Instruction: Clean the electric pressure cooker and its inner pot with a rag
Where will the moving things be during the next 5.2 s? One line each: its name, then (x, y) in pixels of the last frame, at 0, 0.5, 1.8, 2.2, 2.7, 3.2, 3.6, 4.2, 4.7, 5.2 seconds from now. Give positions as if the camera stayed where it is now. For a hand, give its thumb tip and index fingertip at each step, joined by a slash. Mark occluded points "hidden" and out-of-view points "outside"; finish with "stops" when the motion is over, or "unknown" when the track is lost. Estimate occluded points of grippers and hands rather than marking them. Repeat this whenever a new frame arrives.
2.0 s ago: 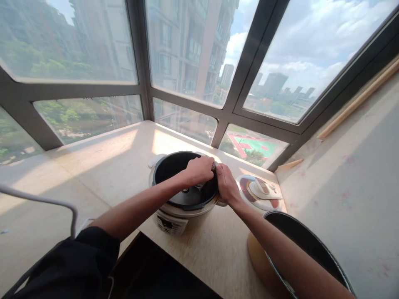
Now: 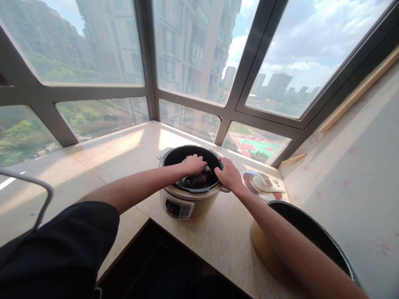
gray-brown patterned rag: (197, 178) (182, 176) (206, 167) (190, 158) (196, 175) (217, 176) (220, 179) (188, 157) (171, 142) (163, 155)
left hand: (201, 171)/(204, 167) (179, 175)/(185, 176) (205, 165)/(206, 160) (182, 156)/(190, 148) (183, 177)/(195, 165) (208, 184)/(215, 172) (214, 185)/(221, 171) (179, 157)/(188, 147) (165, 141)/(164, 132) (159, 166)/(154, 150)
right hand: (217, 168)/(218, 159) (218, 167)/(217, 159) (217, 164)/(217, 159) (215, 167)/(217, 159) (216, 163)/(217, 159) (224, 155)/(218, 160) (224, 158)/(218, 160) (224, 165)/(219, 164) stops

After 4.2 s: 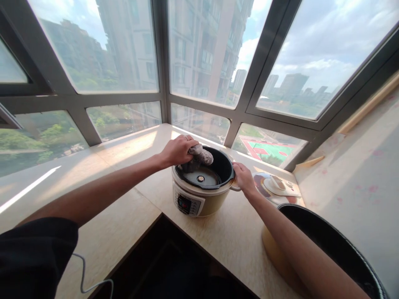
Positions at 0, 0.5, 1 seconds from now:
gray-brown patterned rag: (199, 155) (183, 142) (176, 153)
left hand: (190, 155)/(199, 146) (177, 141)/(177, 132) (172, 163)/(168, 147)

